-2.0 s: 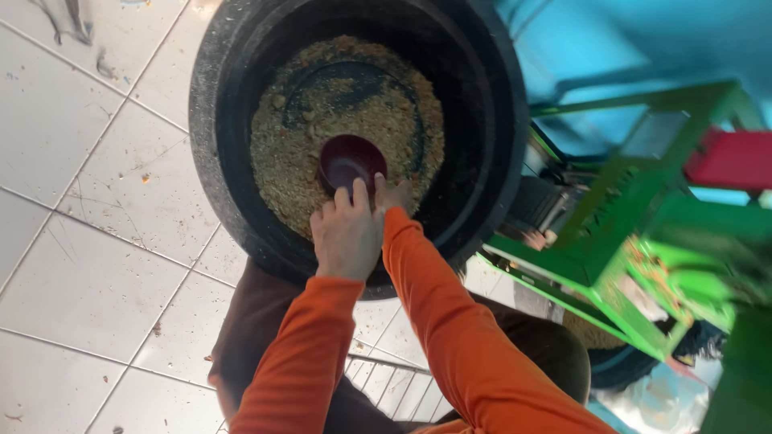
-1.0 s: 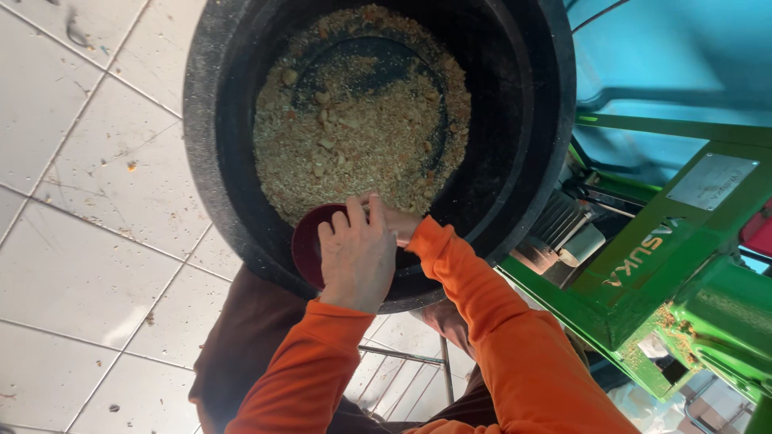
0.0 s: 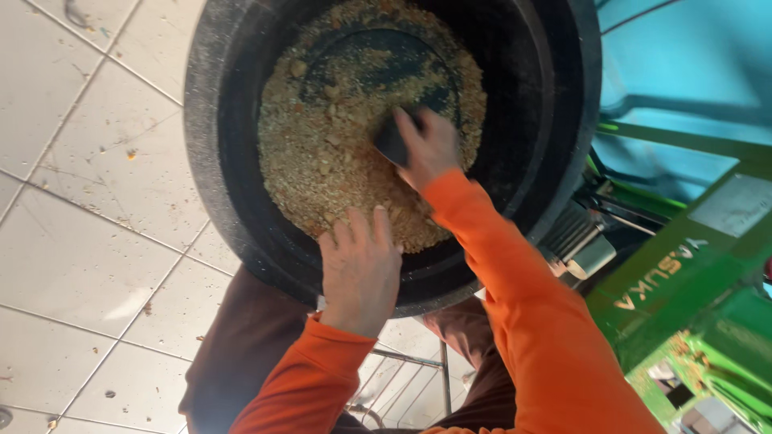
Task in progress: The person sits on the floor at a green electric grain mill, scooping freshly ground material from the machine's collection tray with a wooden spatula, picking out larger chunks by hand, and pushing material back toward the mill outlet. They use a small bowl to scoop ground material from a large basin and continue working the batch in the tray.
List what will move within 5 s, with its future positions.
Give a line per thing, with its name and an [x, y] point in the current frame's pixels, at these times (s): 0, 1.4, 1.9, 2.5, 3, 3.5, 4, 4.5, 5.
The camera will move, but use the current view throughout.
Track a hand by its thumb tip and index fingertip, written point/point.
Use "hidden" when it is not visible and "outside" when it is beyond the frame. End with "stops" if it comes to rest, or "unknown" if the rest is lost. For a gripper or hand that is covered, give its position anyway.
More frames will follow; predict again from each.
small black bowl with red inside: [396, 136] [444, 48] [468, 112] [368, 44] [427, 193] [423, 222] [456, 242] [522, 376] outside
left hand: [395, 250]/[373, 206] [400, 266]/[383, 223] [409, 274]/[392, 231] [410, 268]/[394, 226] [419, 281]/[411, 234] [394, 266]/[383, 241] [483, 262]/[449, 186] [614, 433]/[587, 297] outside/[633, 380]
right hand: [390, 157]/[383, 94] [448, 95]/[399, 58] [432, 131]/[467, 76] [378, 80]/[325, 55] [420, 205]/[413, 161] [417, 188]/[409, 173] [538, 216]/[478, 175] [636, 390]/[561, 309] outside/[579, 402]

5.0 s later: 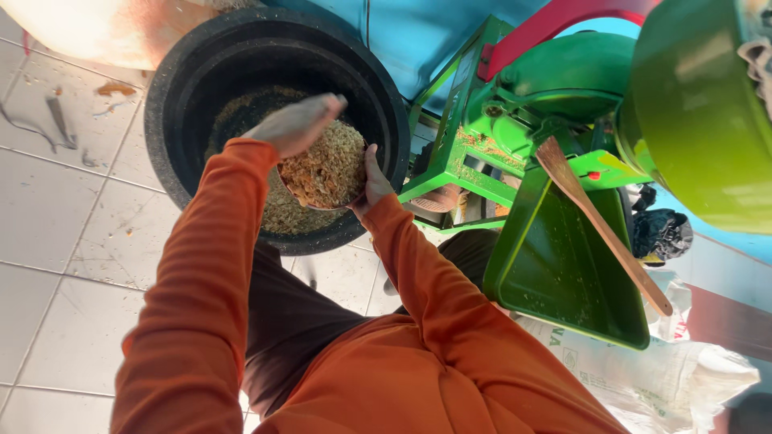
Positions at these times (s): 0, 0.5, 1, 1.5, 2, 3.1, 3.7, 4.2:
small black bowl with red inside: [326, 169] [329, 179] [594, 263] [596, 254] [608, 237] [648, 261] [639, 273] [684, 287]
left hand: [341, 91]/[344, 101] [249, 149]/[254, 91] [557, 222]/[546, 140] [534, 187]/[517, 176] [556, 188]/[525, 167] [565, 205]/[582, 216] [531, 235]/[567, 190] [564, 243]/[563, 233]
right hand: [373, 125]/[331, 125] [393, 142]/[336, 138] [691, 226]/[586, 187] [667, 230]/[613, 201] [641, 257]/[640, 215] [592, 311]/[698, 276] [585, 340]/[694, 305] [643, 371]/[771, 321]

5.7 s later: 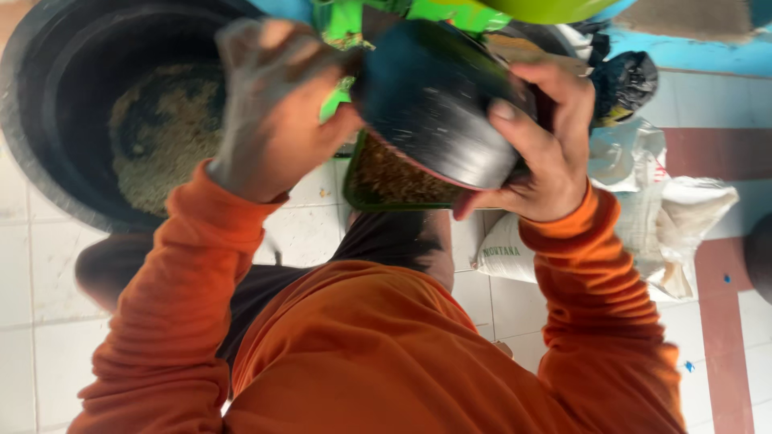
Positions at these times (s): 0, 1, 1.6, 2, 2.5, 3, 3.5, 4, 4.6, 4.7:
small black bowl with red inside: [442, 106] [170, 158] [165, 123] stops
wooden spatula: [519, 51] [519, 51] [519, 51] [519, 51] [519, 51] [519, 51] [464, 51] [610, 89] [636, 78] [643, 86]
left hand: [358, 103]/[343, 76] [186, 152]/[179, 150] [345, 118]/[339, 96] [428, 132]/[429, 99] [441, 151]/[441, 124] [430, 149]/[437, 128] [159, 194]/[158, 189] [175, 242]/[170, 241] [396, 74]/[390, 78] [384, 85]/[375, 98]
right hand: [450, 221]/[497, 110] [456, 161]/[459, 158] [451, 188]/[447, 185] [442, 182]/[441, 179] [452, 148]/[448, 131] [457, 142]/[450, 130] [573, 60]/[559, 69] [674, 107]/[665, 90] [625, 84]/[689, 99] [603, 88]/[671, 106]

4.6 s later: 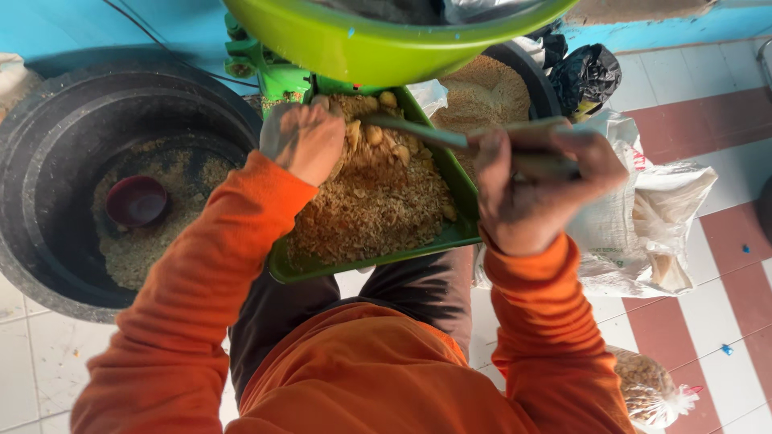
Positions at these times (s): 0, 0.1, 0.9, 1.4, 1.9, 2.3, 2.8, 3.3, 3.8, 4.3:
wooden spatula: [458, 142] [466, 157] [436, 156] [425, 148] [427, 157] [411, 170] [431, 163] [431, 176] [439, 176] [416, 168]
left hand: [327, 125]/[323, 129] [319, 137]/[313, 150] [315, 138]/[318, 141] [315, 139]/[318, 142] [314, 133]/[317, 138] [334, 151]/[332, 129] [360, 176]/[362, 146] [347, 155]/[335, 145] [345, 167]/[339, 141] [341, 183]/[337, 158]
right hand: [498, 123]/[560, 132] [484, 128]/[546, 139] [451, 178]/[508, 189] [439, 174]/[492, 179] [443, 181]/[493, 191] [422, 215]/[464, 207] [445, 206]/[484, 203] [469, 222]/[499, 223] [465, 232]/[495, 232] [461, 215]/[487, 218]

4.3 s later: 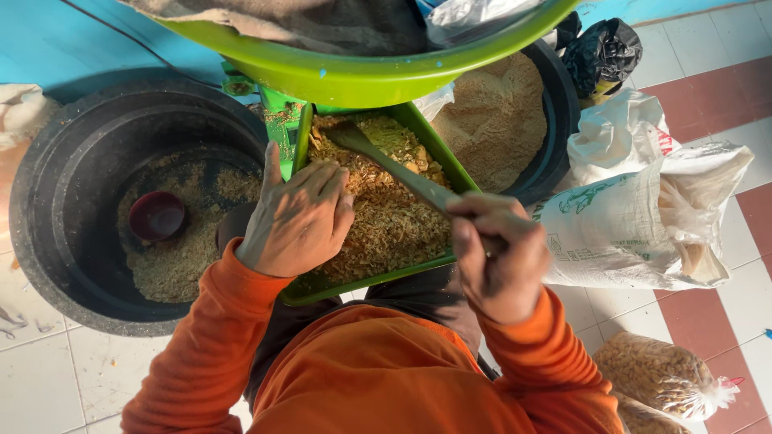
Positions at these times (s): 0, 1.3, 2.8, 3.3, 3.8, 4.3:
wooden spatula: [416, 183] [444, 185] [458, 199] [419, 178] [418, 176] [472, 184]
left hand: [344, 197]/[339, 171] [352, 194]/[340, 172] [353, 185]/[338, 175] [355, 191]/[344, 168] [354, 190]/[346, 170] [375, 185]/[362, 186]
right hand: [466, 230]/[493, 232] [482, 230]/[505, 232] [498, 233]/[529, 234] [432, 220]/[447, 212] [442, 218]/[452, 210] [518, 221]/[534, 206]

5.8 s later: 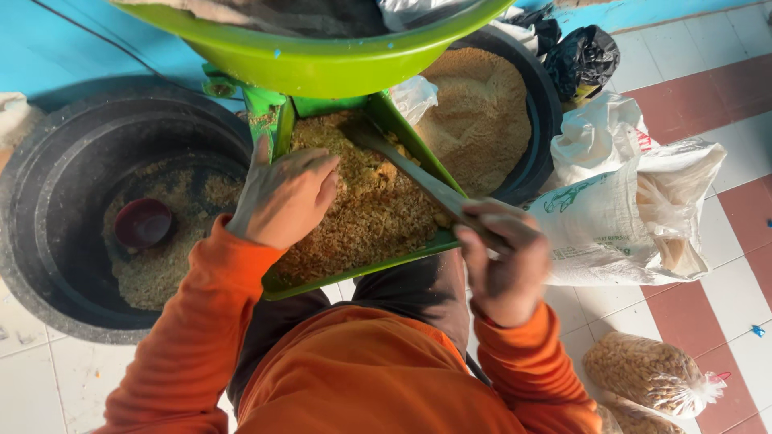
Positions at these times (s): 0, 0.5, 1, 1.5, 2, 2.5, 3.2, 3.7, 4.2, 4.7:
wooden spatula: [428, 184] [398, 171] [398, 186] [367, 179] [423, 184] [408, 198] [381, 192] [398, 177] [413, 175] [378, 167]
left hand: [332, 179]/[330, 172] [341, 209]/[326, 185] [336, 211]/[324, 187] [335, 211]/[326, 188] [323, 212]/[325, 190] [309, 205]/[317, 196] [298, 203]/[314, 192] [287, 186]/[306, 192] [301, 158]/[312, 157] [296, 181]/[293, 190]
right hand: [450, 223]/[478, 213] [426, 212]/[437, 205] [433, 220]/[462, 212] [388, 231]/[400, 224] [462, 223]/[475, 213] [456, 244]/[473, 236] [409, 230]/[419, 221] [415, 217]/[421, 208] [441, 218]/[454, 209] [398, 214]/[405, 206]

